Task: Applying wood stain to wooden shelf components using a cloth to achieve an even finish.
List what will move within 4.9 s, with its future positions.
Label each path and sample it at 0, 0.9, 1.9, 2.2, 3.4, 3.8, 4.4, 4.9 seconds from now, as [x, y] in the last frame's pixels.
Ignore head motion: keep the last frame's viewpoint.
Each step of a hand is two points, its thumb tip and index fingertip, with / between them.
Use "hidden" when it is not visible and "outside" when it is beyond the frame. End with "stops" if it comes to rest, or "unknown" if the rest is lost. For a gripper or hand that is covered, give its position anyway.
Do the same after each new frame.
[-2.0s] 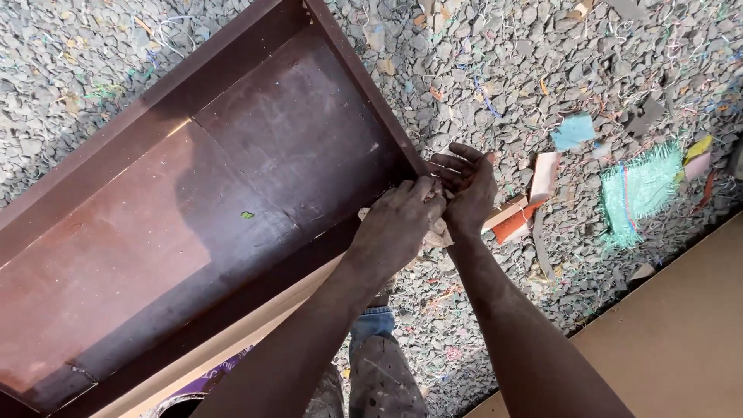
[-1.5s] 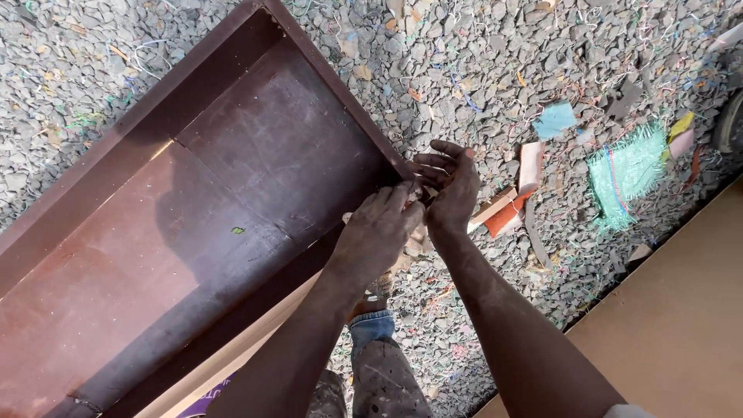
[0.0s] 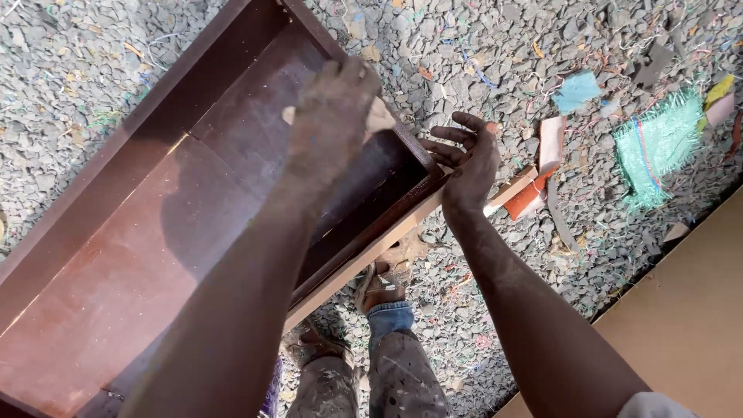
stain-soaked cloth: [362, 109] [268, 353] outside outside hidden outside outside outside
long wooden drawer: [192, 215] [187, 265] [187, 265] [187, 265] [187, 265] [187, 265] [208, 272] [213, 254]
left hand: [360, 107]/[375, 103] [304, 344]/[295, 350] outside outside [257, 392]/[257, 384] outside outside outside
right hand: [495, 125]/[460, 115] [499, 191]/[501, 183] outside outside [313, 417]/[322, 409] [338, 339]/[337, 321] [335, 303]/[366, 274] [367, 291]/[364, 253]

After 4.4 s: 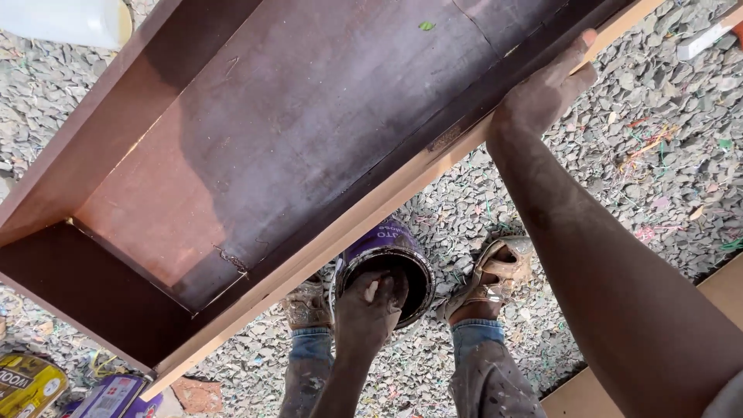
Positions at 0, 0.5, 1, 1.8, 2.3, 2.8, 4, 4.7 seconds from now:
stain-soaked cloth: [383, 288] [365, 287] [397, 146] [315, 203] outside [256, 253] [408, 285] [189, 317]
long wooden drawer: [342, 93] [337, 87] [351, 78] [348, 74] [346, 75] [355, 93] [342, 108] [307, 111]
left hand: [392, 283]/[393, 272] [376, 267]/[387, 257] [409, 151]/[409, 150] [353, 208]/[361, 209] outside [263, 274]/[303, 247] [416, 282]/[410, 274] [182, 303]/[203, 277]
right hand: [590, 48]/[588, 55] [563, 101]/[574, 39] [579, 26]/[585, 66] [579, 57]/[569, 66] [577, 45]/[565, 30] [515, 123]/[562, 90] [524, 115]/[524, 108] [380, 201]/[399, 185]

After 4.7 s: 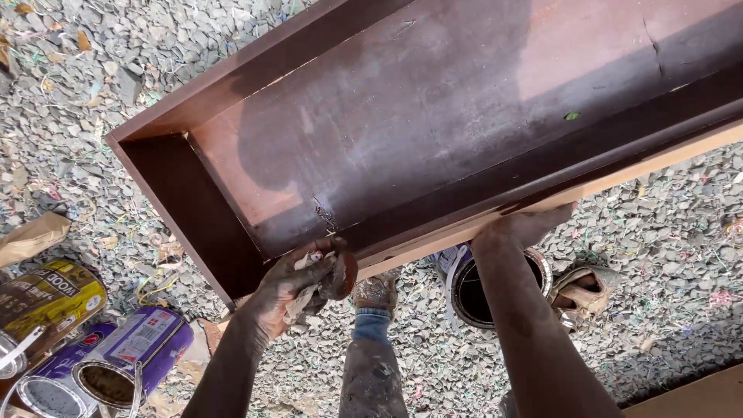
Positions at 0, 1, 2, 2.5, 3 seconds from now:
stain-soaked cloth: [323, 276] [396, 227] [611, 126] [273, 278] [459, 358]
long wooden drawer: [470, 104] [457, 120] [468, 116] [474, 108] [468, 109]
left hand: [328, 261]/[336, 240] [395, 253]/[417, 243] [595, 150]/[598, 143] [253, 305]/[287, 288] [462, 396]/[460, 335]
right hand: [580, 209]/[561, 199] [514, 246]/[554, 220] [563, 185]/[543, 185] [500, 240]/[540, 219] [575, 204]/[567, 191]

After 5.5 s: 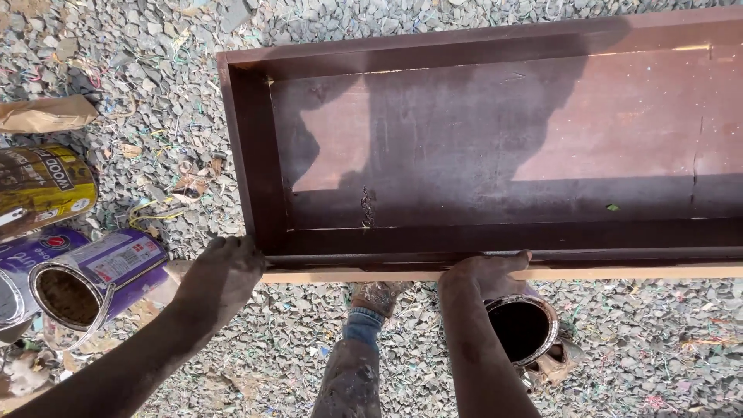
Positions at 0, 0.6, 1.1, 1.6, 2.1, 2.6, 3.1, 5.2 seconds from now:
stain-soaked cloth: [238, 247] [215, 250] [271, 247] [358, 246] [208, 313] [305, 303] [244, 266] hidden
long wooden drawer: [534, 157] [539, 157] [536, 154] [546, 152] [571, 146] [561, 147] [537, 149] [533, 153]
left hand: [245, 261]/[256, 255] [257, 262]/[253, 263] [245, 269]/[275, 258] [337, 280]/[354, 236] [221, 319]/[187, 295] [308, 299]/[305, 283] [256, 254]/[253, 248] [499, 345]/[490, 346]
right hand: [467, 246]/[514, 274] [510, 245]/[522, 268] [462, 263]/[502, 278] [517, 248]/[520, 272] [507, 306]/[522, 265] [524, 297]/[526, 289] [625, 313]/[624, 284] [699, 286]/outside

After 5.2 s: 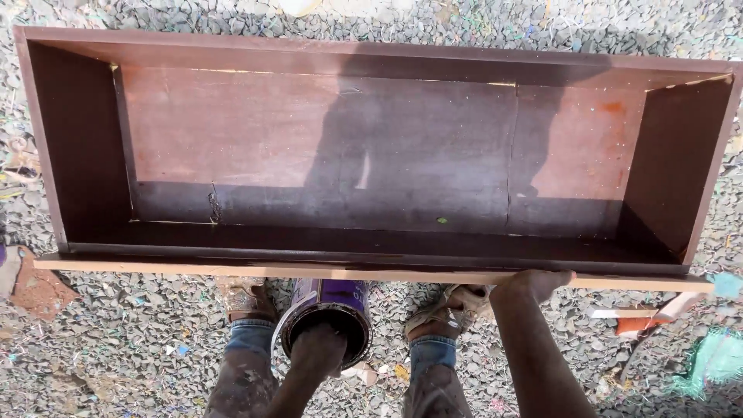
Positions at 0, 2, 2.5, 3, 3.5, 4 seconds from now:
stain-soaked cloth: hidden [124, 262] [423, 270] [662, 278] [669, 199] [499, 194]
long wooden drawer: [377, 163] [371, 159] [401, 165] [445, 153] [469, 153] [497, 141]
left hand: [343, 345]/[337, 346] [133, 251]/[125, 261] [430, 259]/[417, 262] [663, 266]/[651, 269] [693, 201]/[685, 198] [511, 219]/[506, 225]
right hand: [497, 291]/[534, 278] [446, 285]/[491, 283] [698, 285]/[662, 268] [661, 258]/[644, 245] [721, 276]/[693, 266] outside/[723, 244]

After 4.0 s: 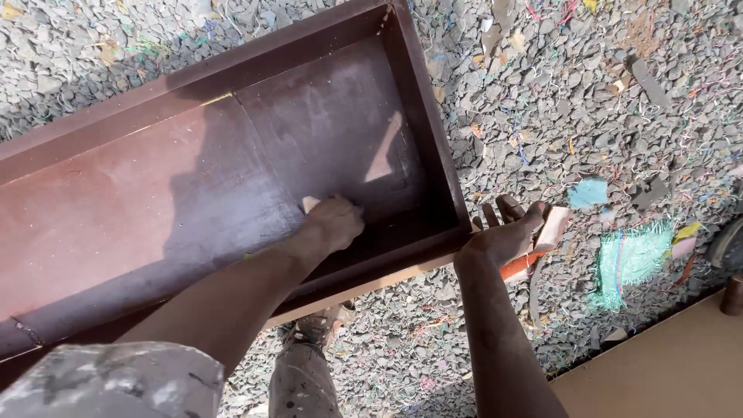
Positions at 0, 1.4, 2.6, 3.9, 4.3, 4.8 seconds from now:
stain-soaked cloth: [319, 207] outside outside outside outside outside
long wooden drawer: [174, 209] [7, 282] outside stops
left hand: [338, 228]/[343, 232] outside outside outside/[152, 415] outside outside
right hand: [540, 205]/[508, 201] [257, 299]/[220, 298] outside outside outside outside

